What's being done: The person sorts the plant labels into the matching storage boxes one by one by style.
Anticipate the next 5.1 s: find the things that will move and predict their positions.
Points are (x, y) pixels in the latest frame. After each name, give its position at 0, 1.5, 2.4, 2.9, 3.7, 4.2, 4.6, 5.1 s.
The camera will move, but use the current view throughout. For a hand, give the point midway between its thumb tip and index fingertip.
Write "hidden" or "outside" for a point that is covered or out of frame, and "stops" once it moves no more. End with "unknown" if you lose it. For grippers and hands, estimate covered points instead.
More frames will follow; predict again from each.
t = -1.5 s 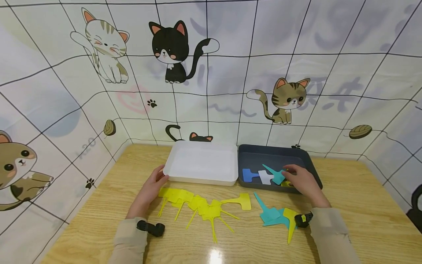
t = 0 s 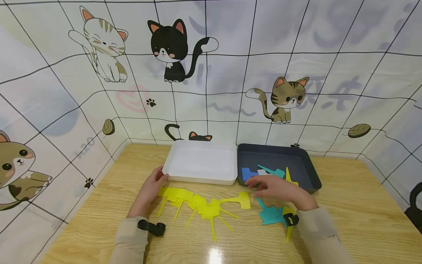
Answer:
yellow T-shaped plant label: (241, 200) (240, 201) (243, 200) (246, 193) (266, 167) (279, 165) (287, 168) (296, 171)
right hand: (252, 190) (245, 203) (247, 201) (250, 191) (272, 167) (287, 164) (295, 167) (304, 169)

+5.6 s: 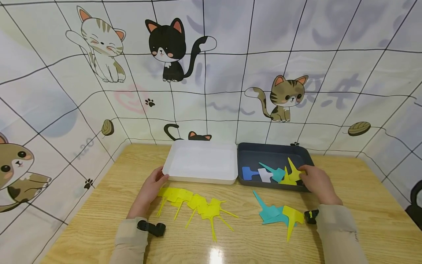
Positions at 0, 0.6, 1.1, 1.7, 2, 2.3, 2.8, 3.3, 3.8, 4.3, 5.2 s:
right hand: (303, 173) (299, 173) (295, 163) (272, 170) (261, 180) (256, 187) (254, 191) (254, 193) (252, 196) (250, 199) (251, 192)

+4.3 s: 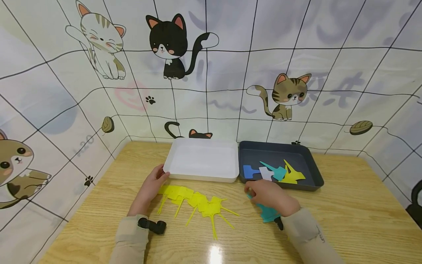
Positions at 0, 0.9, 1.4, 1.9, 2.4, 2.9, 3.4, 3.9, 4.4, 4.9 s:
teal T-shaped plant label: (266, 210) (266, 208) (262, 194) (262, 168) (264, 161) (263, 162) (262, 167) (260, 168) stops
right hand: (250, 198) (252, 190) (256, 176) (279, 159) (282, 162) (278, 164) (277, 166) (274, 167) (274, 167) (275, 164)

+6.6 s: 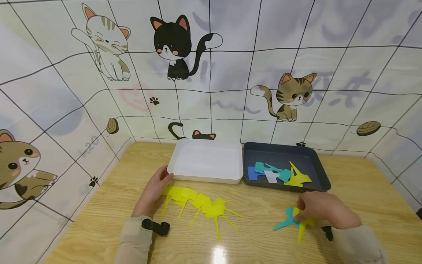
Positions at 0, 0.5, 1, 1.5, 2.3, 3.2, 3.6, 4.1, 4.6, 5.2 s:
yellow T-shaped plant label: (303, 221) (299, 220) (291, 209) (286, 192) (303, 166) (296, 164) (289, 166) stops
right hand: (301, 216) (297, 215) (286, 206) (285, 187) (313, 166) (303, 163) (297, 167) (296, 163) (289, 181) (283, 197)

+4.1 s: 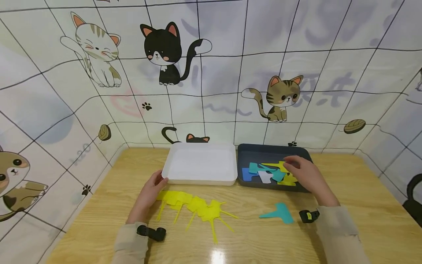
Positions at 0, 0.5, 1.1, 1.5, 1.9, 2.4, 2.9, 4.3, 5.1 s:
teal T-shaped plant label: (282, 213) (282, 213) (282, 213) (282, 213) (279, 214) (276, 213) (273, 208) (271, 162) (267, 165)
right hand: (287, 162) (281, 180) (276, 196) (280, 207) (280, 213) (277, 211) (276, 208) (282, 159) (276, 167)

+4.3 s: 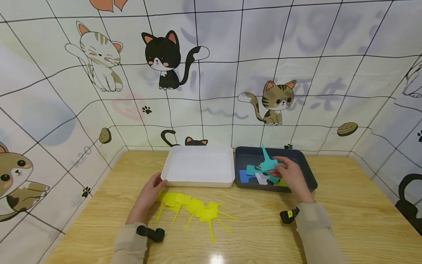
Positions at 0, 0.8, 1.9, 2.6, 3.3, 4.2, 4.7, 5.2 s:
teal T-shaped plant label: (268, 163) (264, 166) (259, 170) stops
right hand: (278, 161) (272, 169) (269, 168) (291, 161) (313, 174) (312, 175) stops

